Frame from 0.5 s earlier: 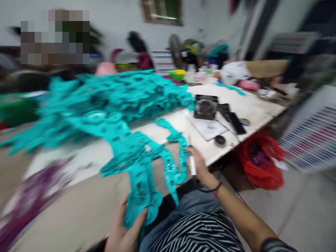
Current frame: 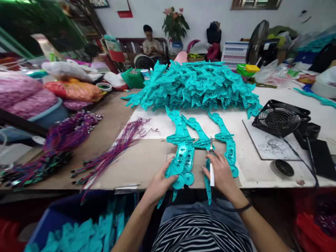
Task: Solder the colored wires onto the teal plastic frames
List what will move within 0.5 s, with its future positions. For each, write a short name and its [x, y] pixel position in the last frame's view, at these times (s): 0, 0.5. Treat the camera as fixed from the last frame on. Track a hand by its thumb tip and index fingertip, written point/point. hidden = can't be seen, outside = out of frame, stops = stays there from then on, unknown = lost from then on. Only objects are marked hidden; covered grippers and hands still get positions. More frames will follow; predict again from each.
white soldering iron: [212, 170] [216, 161]
teal plastic frame: [180, 146] [166, 146]
teal plastic frame: [204, 144] [211, 141]
left hand: [180, 174]/[176, 160] [156, 175]/[154, 156]
right hand: [205, 164]/[205, 157] [212, 153]/[212, 147]

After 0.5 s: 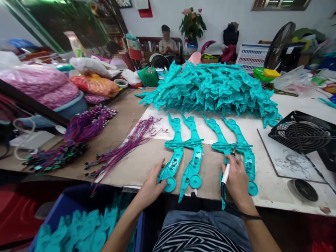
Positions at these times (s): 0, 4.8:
teal plastic frame: [176, 148] [185, 142]
left hand: [165, 178]/[163, 157] [115, 163]/[120, 160]

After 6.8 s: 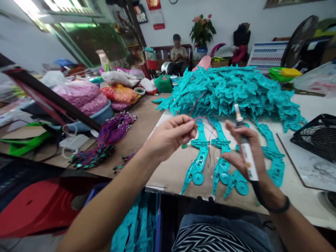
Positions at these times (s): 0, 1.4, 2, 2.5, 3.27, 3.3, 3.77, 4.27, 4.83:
white soldering iron: [247, 154] [234, 168] [231, 179] [228, 180] [229, 184] [228, 184] [238, 186] [288, 198] outside
thin red and blue wire set: [201, 130] [191, 137] [195, 141] [196, 142] [196, 141] [196, 141] [196, 140] [200, 139] [203, 139]
left hand: [194, 121]/[191, 126] [196, 152]/[194, 154] [200, 155]/[199, 156] [200, 155]/[199, 156] [200, 155]/[199, 157] [200, 155]/[200, 157] [200, 155]/[199, 157] [202, 155]/[200, 157] [208, 153]/[205, 153]
right hand: [220, 155]/[233, 136] [216, 155]/[212, 154] [215, 166]/[211, 163] [215, 168]/[209, 162] [214, 171]/[209, 165] [214, 171]/[209, 165] [224, 172]/[218, 164] [269, 176]/[265, 169] outside

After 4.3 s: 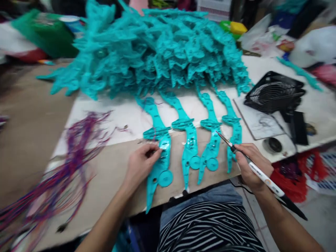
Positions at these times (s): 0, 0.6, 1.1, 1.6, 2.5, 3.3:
white soldering iron: [256, 170] [293, 147] [295, 142] [305, 144] [209, 185] [210, 185]
thin red and blue wire set: [153, 130] [158, 129] [153, 140] [154, 144] [157, 149] [156, 149]
left hand: [162, 151]/[160, 153] [168, 146]/[166, 145] [144, 142]/[147, 141] [154, 151]/[152, 153] [162, 159]/[163, 162] [163, 159]/[163, 162]
right hand: [237, 151]/[233, 146] [280, 132]/[274, 131] [281, 129]/[275, 130] [290, 130]/[283, 129] [187, 172]/[178, 170] [188, 172]/[178, 170]

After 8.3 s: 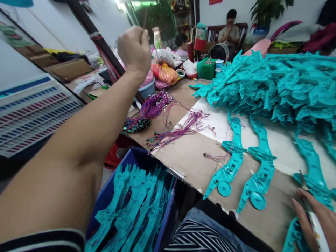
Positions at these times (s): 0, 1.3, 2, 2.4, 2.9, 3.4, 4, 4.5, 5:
white soldering iron: [314, 220] hidden hidden [206, 129] [206, 118] [207, 122] [198, 123] [195, 124] [206, 121]
thin red and blue wire set: [159, 67] [153, 65] [169, 84] [183, 100] [183, 119] [179, 111] [173, 108] [174, 103] [168, 114]
left hand: [154, 48]/[156, 54] [144, 34]/[152, 45] unknown

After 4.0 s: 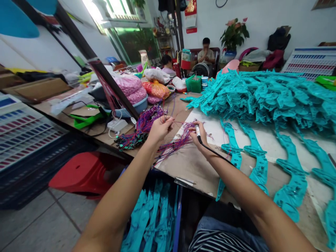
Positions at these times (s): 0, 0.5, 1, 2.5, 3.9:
white soldering iron: [198, 131] [195, 132] [205, 128] [203, 131] [205, 132]
thin red and blue wire set: [177, 120] [179, 115] [172, 125] [186, 131] [180, 118]
left hand: [178, 117]/[172, 122] [184, 121]/[179, 123] [172, 127]/[170, 130] [189, 135]/[186, 137] [176, 117]/[173, 118]
right hand: [191, 133]/[193, 124] [184, 133]/[189, 125] [194, 129]/[198, 123] [192, 130]/[196, 123] [195, 131]/[198, 125]

